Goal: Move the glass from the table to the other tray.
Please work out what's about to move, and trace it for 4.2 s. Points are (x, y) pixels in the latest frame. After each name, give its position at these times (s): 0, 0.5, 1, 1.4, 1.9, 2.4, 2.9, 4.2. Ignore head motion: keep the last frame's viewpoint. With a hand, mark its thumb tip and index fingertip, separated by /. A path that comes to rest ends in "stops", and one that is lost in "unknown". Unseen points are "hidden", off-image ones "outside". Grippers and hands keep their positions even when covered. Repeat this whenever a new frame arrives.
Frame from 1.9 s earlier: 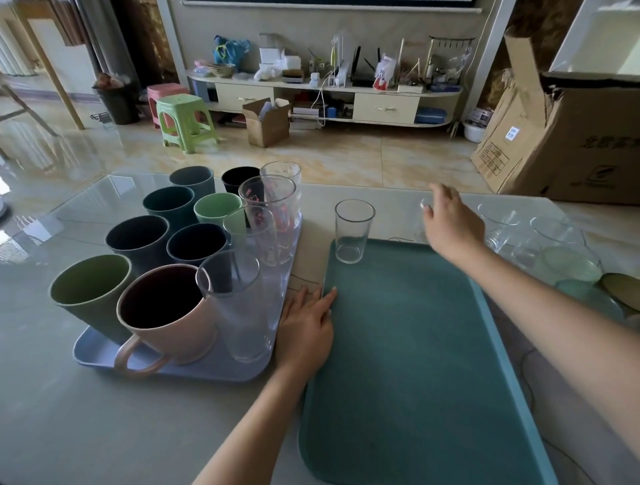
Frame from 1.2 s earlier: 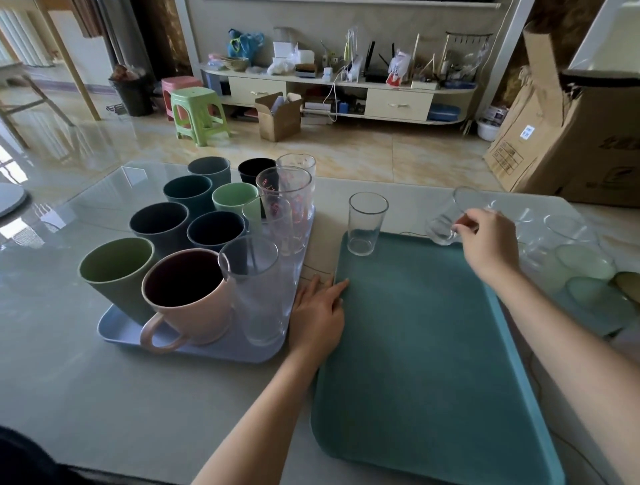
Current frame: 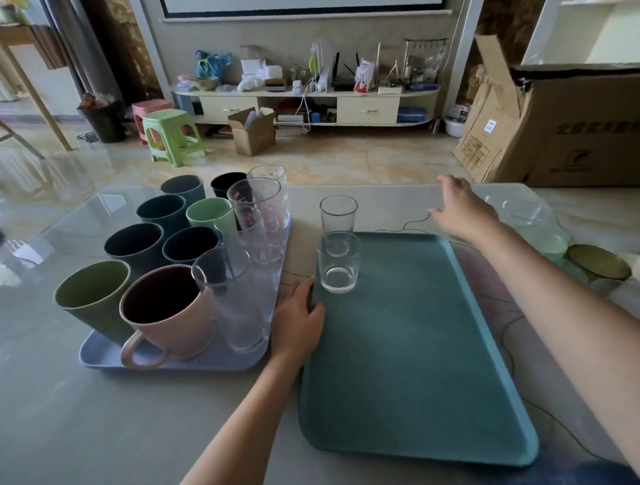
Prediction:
clear glass: (463, 213) (458, 214) (402, 273) (339, 301) stops
clear glass: (522, 216) (522, 216) (522, 216) (522, 216) (522, 216) (522, 216) (520, 233) (335, 394)
left hand: (318, 303)/(318, 276) (320, 303)/(317, 278) (312, 293)/(315, 278) (308, 299)/(314, 288) (313, 295)/(319, 280) (313, 295)/(318, 288) (315, 300)/(324, 286) (307, 337)/(314, 311)
right hand: (431, 206)/(441, 181) (472, 206)/(467, 208) (412, 269)/(405, 269) (348, 302)/(340, 302) (337, 318)/(328, 310) (390, 271)/(371, 258) (513, 225)/(510, 232) (347, 393)/(342, 388)

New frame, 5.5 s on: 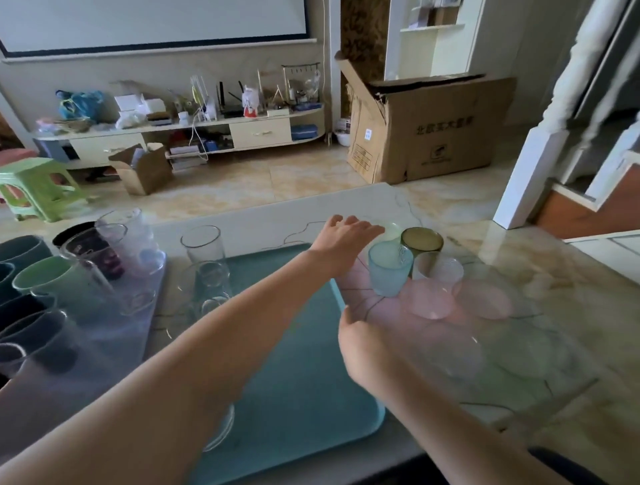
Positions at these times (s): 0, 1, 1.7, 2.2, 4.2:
small green textured glass: (385, 233) (262, 254) (255, 249) stops
blue textured glass: (390, 267) (390, 267) (394, 268) (296, 261) hidden
pink textured glass: (425, 305) (425, 305) (425, 305) (425, 305) (347, 279)
left hand: (346, 235)/(381, 215) (249, 245)/(261, 252) (369, 272)/(393, 253) (286, 262)/(288, 256) (337, 285)/(336, 283)
right hand: (355, 332)/(354, 298) (357, 339)/(339, 286) (355, 342)/(337, 294) (357, 337)/(336, 290) (360, 337)/(353, 322)

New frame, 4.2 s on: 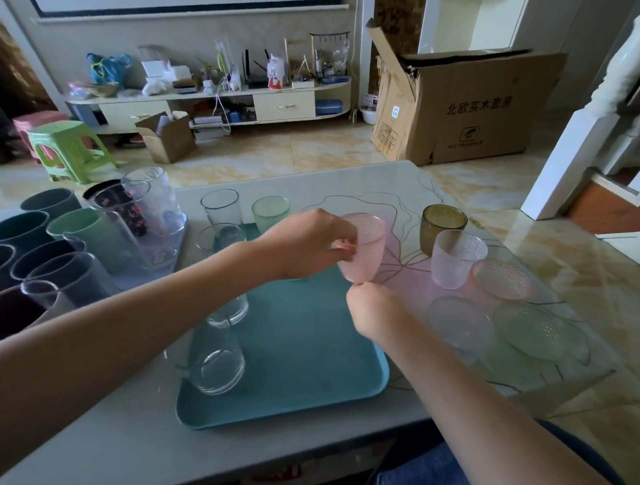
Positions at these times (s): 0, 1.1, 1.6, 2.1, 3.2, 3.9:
pink textured glass: (361, 247) (284, 300) stops
large frosted glass: (458, 330) (458, 330) (458, 330) (423, 274) (273, 371) (268, 370)
left hand: (351, 252)/(350, 251) (276, 322)/(284, 299) (453, 290)/(441, 279) (411, 233)/(401, 239) (288, 327)/(275, 316) (399, 223)/(430, 209)
right hand: (370, 308)/(363, 294) (371, 307)/(364, 265) unknown

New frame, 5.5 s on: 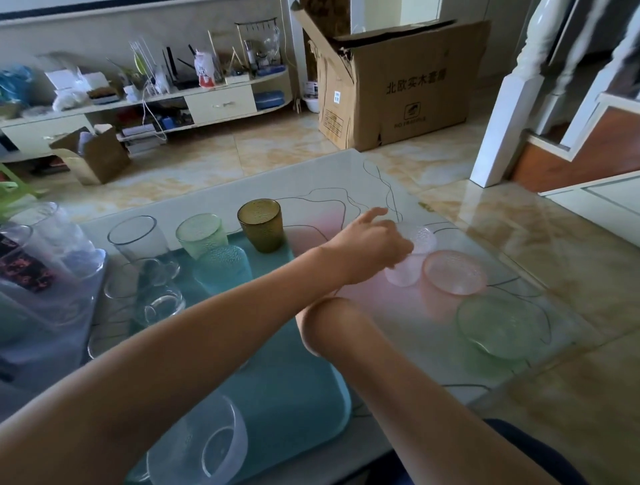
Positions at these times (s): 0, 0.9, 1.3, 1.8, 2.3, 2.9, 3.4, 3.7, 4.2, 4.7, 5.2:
small frosted glass: (410, 254) (277, 257) (269, 246) stops
pink textured glass: (451, 283) (451, 283) (450, 285) (298, 264) (282, 291) (277, 287) stops
large green textured glass: (497, 331) (497, 331) (497, 331) (497, 331) (497, 331) (497, 331) (397, 292) (315, 340) (317, 382) stops
left hand: (390, 248)/(400, 252) (271, 269)/(277, 250) (419, 305)/(449, 285) (293, 276)/(300, 274) (273, 302)/(281, 302) (420, 326)/(467, 295) (363, 294)/(367, 298) (279, 348)/(284, 352) (269, 408)/(297, 371) (154, 368)/(170, 353) (67, 299)/(96, 287)
right hand: (309, 327)/(307, 320) (329, 335)/(309, 314) (323, 339)/(319, 322) (328, 342)/(307, 313) (335, 350)/(312, 326) (353, 372)/(336, 349) (359, 383)/(320, 347) (405, 364)/(357, 356) (354, 339)/(336, 331) (306, 312)/(310, 305) (326, 215)/(313, 223)

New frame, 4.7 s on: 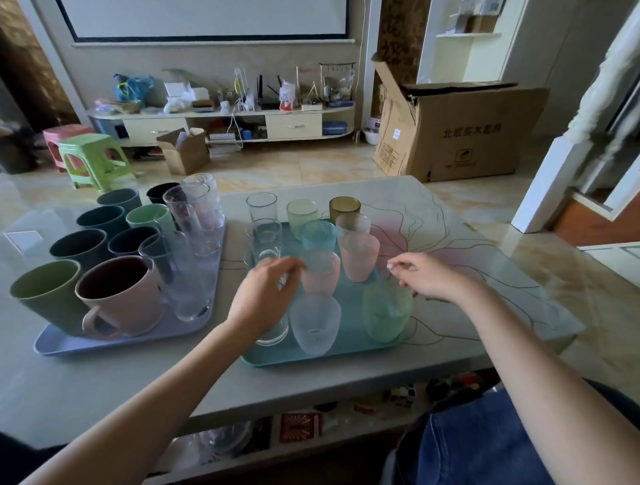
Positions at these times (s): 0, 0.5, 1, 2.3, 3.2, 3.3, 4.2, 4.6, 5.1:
clear glass: (263, 214) (263, 214) (263, 214) (263, 214) (263, 214) (263, 214) (263, 214) (263, 214) (283, 210)
clear glass: (270, 328) (270, 328) (270, 328) (270, 328) (278, 302) (280, 299) stops
large frosted glass: (315, 323) (315, 323) (315, 323) (315, 323) (324, 301) (325, 298) (330, 300) stops
large green textured glass: (386, 310) (386, 310) (386, 310) (386, 310) (369, 294) (368, 289) (376, 296) stops
left hand: (297, 269)/(303, 265) (237, 227)/(241, 229) (242, 205)/(244, 209) (246, 250)/(229, 241) (302, 314)/(239, 276) (301, 310)/(244, 272) (255, 290)/(245, 242) (243, 203)/(249, 202) (266, 192)/(293, 201)
right hand: (385, 262)/(383, 264) (399, 211)/(384, 218) (375, 199)/(358, 204) (410, 216)/(383, 220) (311, 315)/(390, 288) (312, 311)/(386, 283) (415, 214)/(416, 216) (371, 183)/(352, 195) (344, 186)/(326, 200)

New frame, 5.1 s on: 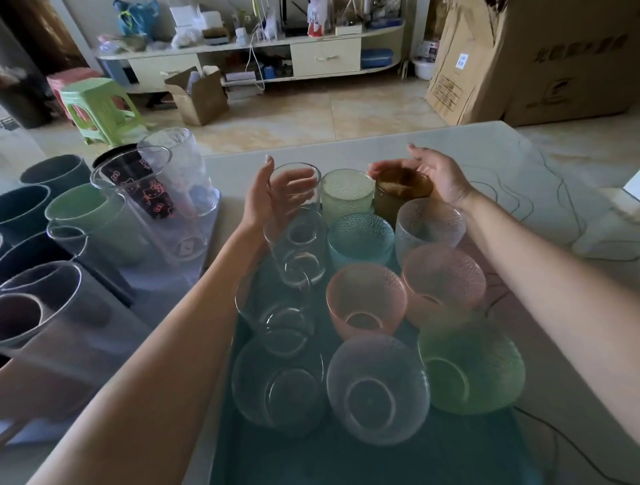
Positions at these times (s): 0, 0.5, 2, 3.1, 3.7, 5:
clear glass: (297, 197) (301, 201) (322, 204) (322, 204) (321, 203) (281, 221)
large frosted glass: (377, 389) (377, 389) (377, 389) (377, 389) (377, 389) (391, 392)
amber textured glass: (401, 191) (402, 198) (437, 208) stops
small frosted glass: (428, 226) (428, 226) (463, 258) (477, 259) stops
left hand: (272, 159)/(316, 176) (273, 165)/(315, 177) (243, 240)/(252, 230) (257, 219)/(260, 232) (263, 344)/(277, 282) (256, 341)/(258, 300)
right hand: (405, 147)/(372, 172) (415, 155)/(383, 176) (482, 236)/(460, 226) (343, 254)/(334, 252) (340, 202)/(327, 189) (385, 372)/(404, 356)

